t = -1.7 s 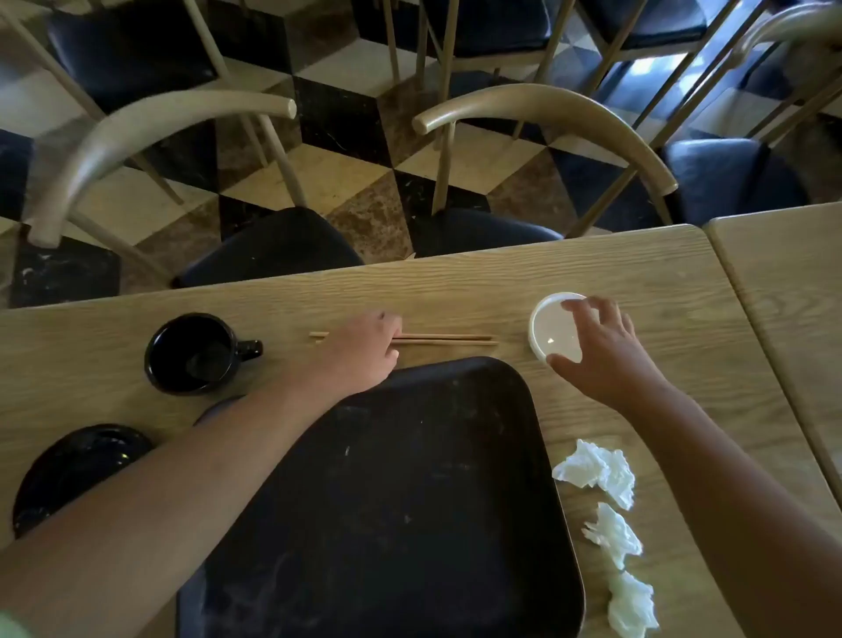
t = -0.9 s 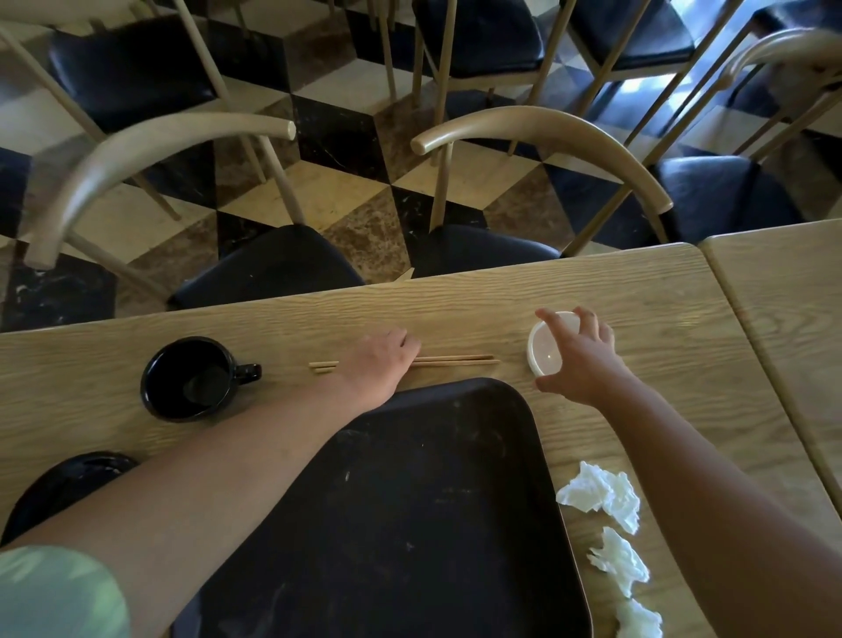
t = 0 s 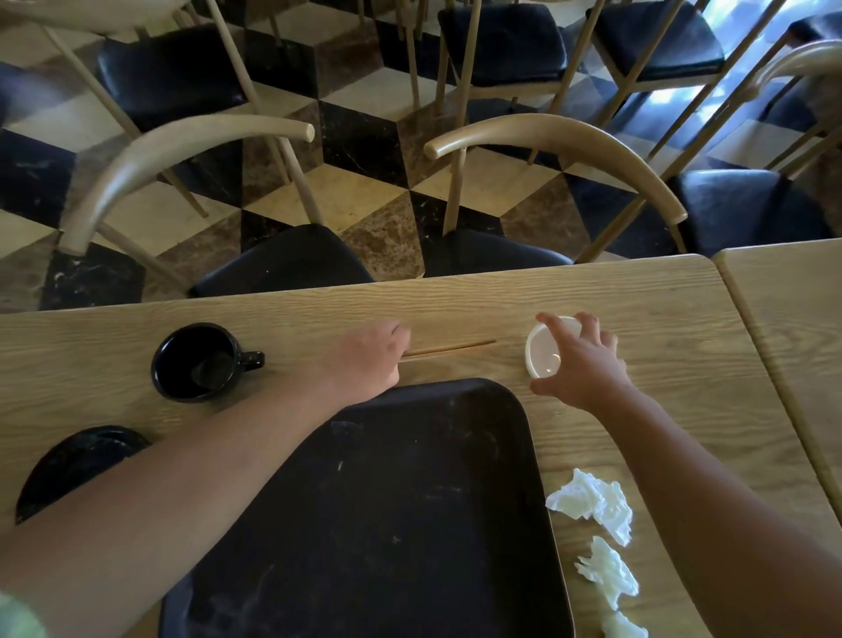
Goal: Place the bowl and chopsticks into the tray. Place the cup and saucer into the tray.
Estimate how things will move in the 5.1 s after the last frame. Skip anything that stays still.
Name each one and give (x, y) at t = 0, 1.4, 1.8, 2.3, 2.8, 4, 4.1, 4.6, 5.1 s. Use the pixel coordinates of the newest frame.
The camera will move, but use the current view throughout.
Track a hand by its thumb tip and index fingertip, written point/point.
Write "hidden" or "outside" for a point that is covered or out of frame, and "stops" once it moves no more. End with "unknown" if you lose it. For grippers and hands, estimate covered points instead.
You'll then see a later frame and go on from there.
wooden chopsticks: (401, 355) (328, 430) (329, 423) (327, 415) (339, 413) stops
white bowl: (559, 351) (480, 440) (480, 440) (479, 440) (478, 441) (483, 447) stops
left hand: (391, 359)/(398, 354) (318, 443)/(336, 417) (307, 452)/(326, 422) (302, 446)/(323, 420) (312, 440)/(333, 417) (339, 519)/(333, 481) (337, 548)/(328, 509) outside outside
right hand: (531, 388)/(540, 314) (451, 489)/(450, 395) (448, 486)/(451, 391) (448, 485)/(452, 390) (446, 487)/(450, 390) (488, 513)/(504, 432) (510, 534)/(523, 461) outside/(535, 607) outside/(406, 625)

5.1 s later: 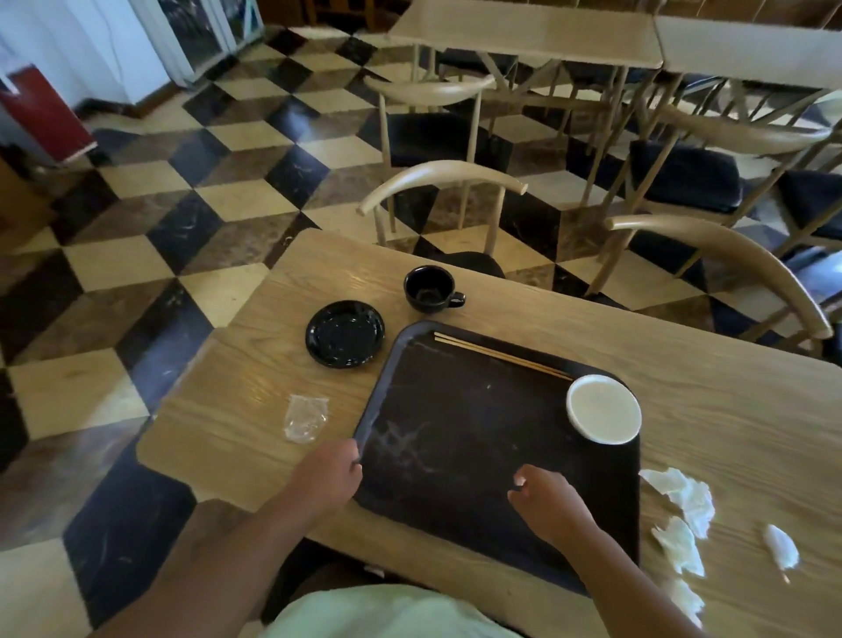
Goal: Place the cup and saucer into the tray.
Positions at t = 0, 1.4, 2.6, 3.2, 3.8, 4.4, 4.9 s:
black cup: (429, 288) (430, 288) (385, 313) (397, 349) (436, 363) stops
black saucer: (345, 334) (344, 333) (349, 332) (393, 364) (435, 382) stops
left hand: (357, 459)/(350, 467) (310, 341)/(312, 342) (321, 343)/(324, 338) (359, 373)/(365, 367) (398, 394)/(399, 385) (399, 391)/(404, 382) (394, 388)/(390, 387)
right hand: (512, 491)/(514, 486) (461, 297)/(455, 305) (421, 329)/(415, 345) (433, 367)/(428, 382) (469, 375)/(469, 388) (468, 379)/(468, 392) (464, 373)/(464, 386)

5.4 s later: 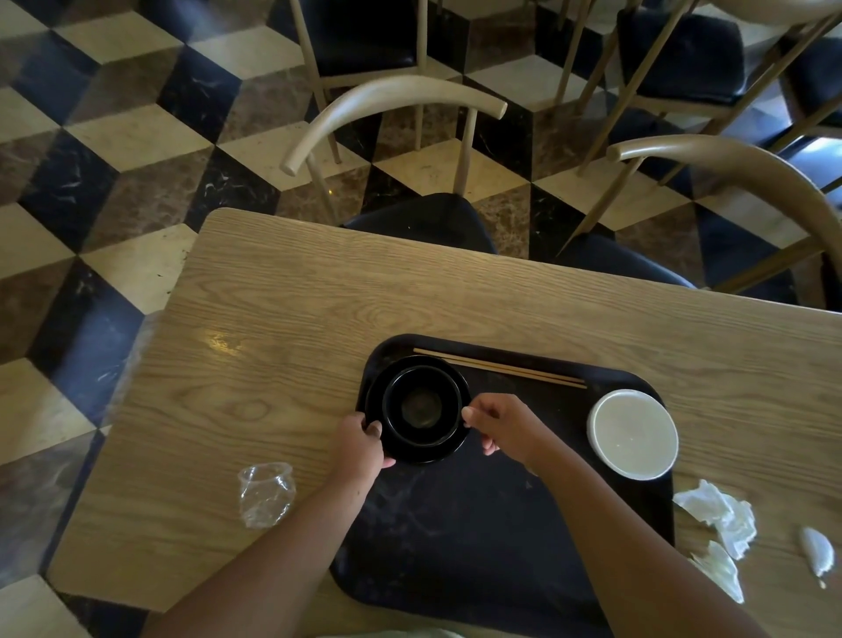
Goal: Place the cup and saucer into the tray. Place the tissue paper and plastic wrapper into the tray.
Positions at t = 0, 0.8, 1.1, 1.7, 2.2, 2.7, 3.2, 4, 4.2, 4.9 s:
clear plastic wrapper: (266, 493) (266, 493) (266, 493) (266, 493) (266, 493) (282, 493) (307, 482) (363, 494) (370, 495) (384, 490)
large crumpled white tissue: (720, 513) (720, 513) (720, 513) (720, 513) (720, 513) (720, 513) (720, 513) (711, 505) (700, 496) (635, 499)
small crumpled white tissue: (718, 568) (718, 568) (718, 568) (718, 568) (718, 568) (718, 568) (712, 574) (704, 532) (691, 528) (633, 542)
small crumpled white tissue: outside outside outside outside outside (702, 637) hidden hidden hidden hidden
left hand: (375, 425)/(378, 424) (356, 444)/(358, 430) (359, 497)/(364, 487) (333, 590)/(309, 549) (306, 520)/(261, 482) (306, 510)/(282, 489) (338, 495)/(291, 458) (390, 506)/(350, 465) (399, 506)/(357, 466) (408, 506)/(365, 460)
right hand: (464, 412)/(465, 426) (488, 481)/(483, 480) (540, 551)/(530, 554) outside/(686, 627) outside/(729, 622) outside/(694, 622) (701, 600)/(731, 555) (700, 539)/(704, 528) (691, 535)/(692, 522) (632, 545)/(635, 528)

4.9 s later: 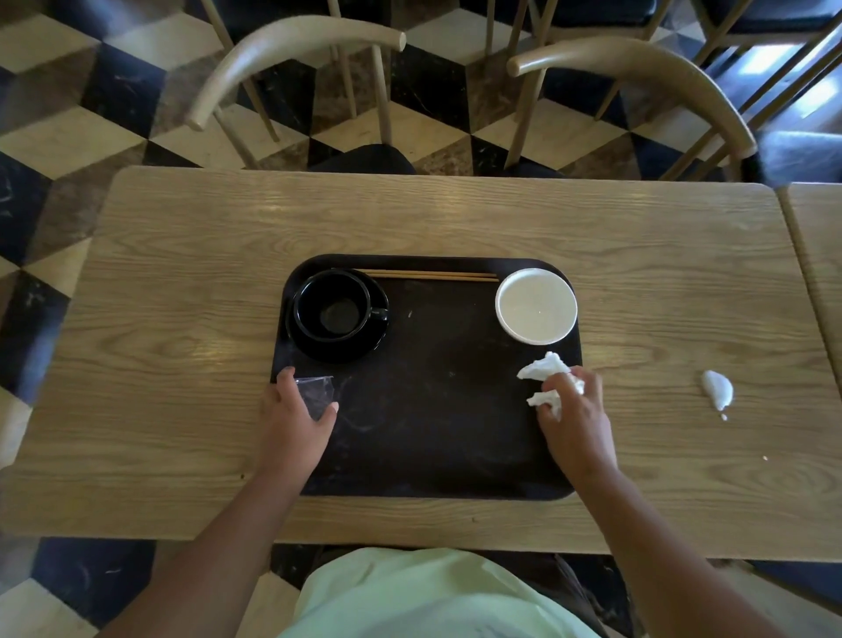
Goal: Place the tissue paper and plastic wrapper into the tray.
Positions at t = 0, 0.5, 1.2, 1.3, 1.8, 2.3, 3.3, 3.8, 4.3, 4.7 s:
small crumpled white tissue: (543, 401) (533, 407) (541, 412) (541, 412) (545, 409) (549, 407) (737, 341) (699, 363) (695, 510) (737, 348)
small crumpled white tissue: hidden (548, 430) (544, 461) stops
left hand: (335, 406)/(289, 370) (341, 420)/(293, 373) (365, 459)/(329, 411) (392, 456)/(362, 413) (511, 409)/(491, 354) (528, 411)/(490, 358) (533, 400)/(485, 359) stops
right hand: (544, 405)/(546, 390) (535, 432)/(537, 392) (544, 480)/(565, 433) (558, 474)/(569, 437) (530, 424)/(541, 387) (551, 409)/(551, 394) (728, 343)/(736, 336) (705, 367)/(711, 377) (697, 518)/(710, 532) (738, 348)/(743, 355)

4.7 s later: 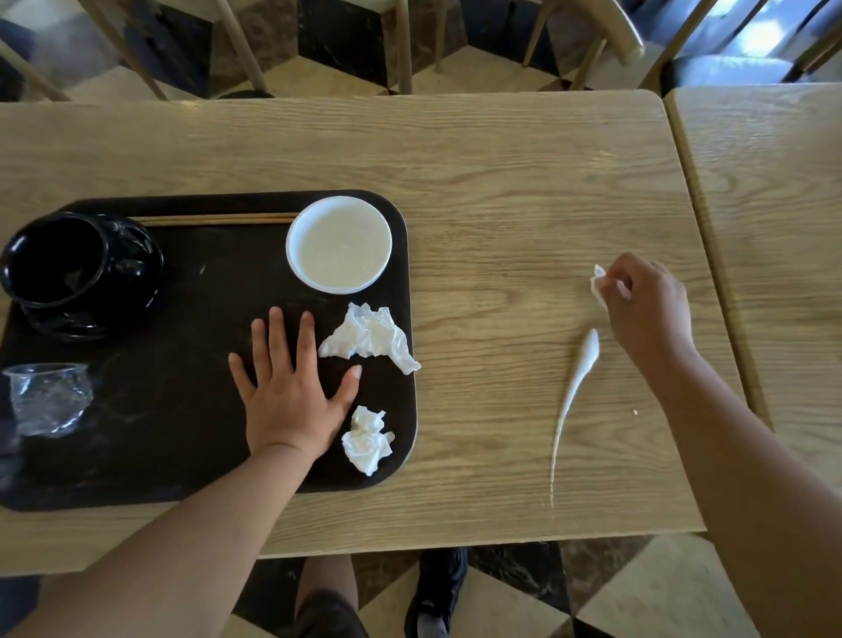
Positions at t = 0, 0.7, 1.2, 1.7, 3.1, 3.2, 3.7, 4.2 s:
small crumpled white tissue: (601, 283) (528, 531) (610, 292) (552, 421) (563, 570) (600, 523) (612, 403) (547, 535)
right hand: (602, 283)/(609, 292) (537, 541)/(541, 556) (614, 292)/(621, 296) (567, 425)/(571, 443) (580, 575)/(599, 606) (613, 530)/(619, 557) (631, 412)/(626, 423) (562, 545)/(563, 568)

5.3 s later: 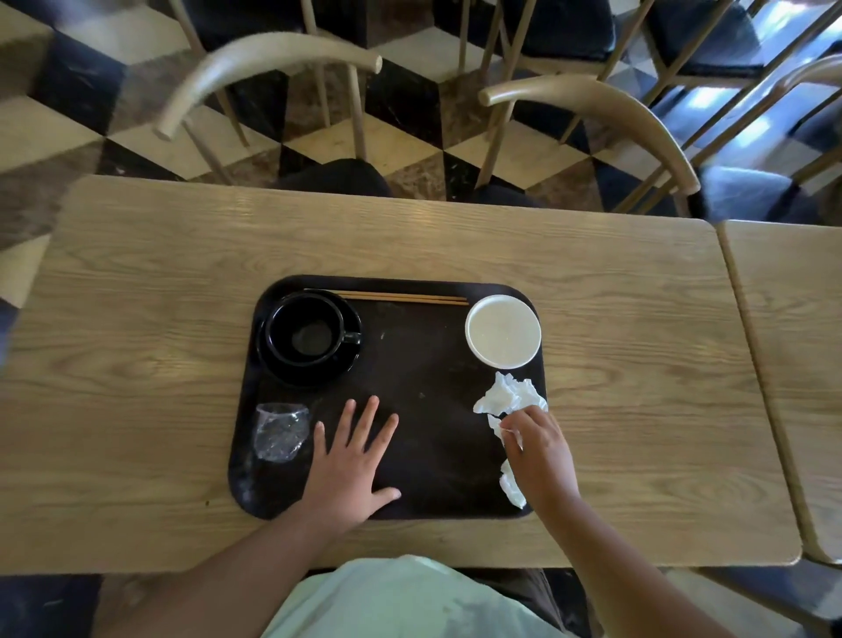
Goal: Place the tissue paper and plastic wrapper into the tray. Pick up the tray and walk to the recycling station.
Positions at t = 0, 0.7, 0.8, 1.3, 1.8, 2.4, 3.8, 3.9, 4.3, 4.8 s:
small crumpled white tissue: (500, 428) (490, 431) (493, 432) (517, 436) stops
dark rectangular tray: (392, 396) (392, 396) (392, 396) (392, 396) (392, 396) (396, 393) (375, 547) (332, 584) outside outside
left hand: (398, 490)/(391, 414) (399, 489)/(393, 412) (399, 486)/(395, 411) (278, 405)/(275, 426) (253, 381)/(241, 405) (254, 378)/(240, 409) outside outside outside unknown
right hand: (513, 433)/(508, 440) (505, 444)/(499, 440) (509, 452)/(500, 441) (572, 414)/(568, 409) (548, 382)/(544, 397) (540, 384)/(544, 406) (593, 377)/(607, 411) (546, 384)/(566, 420) (293, 463)/(321, 494) outside

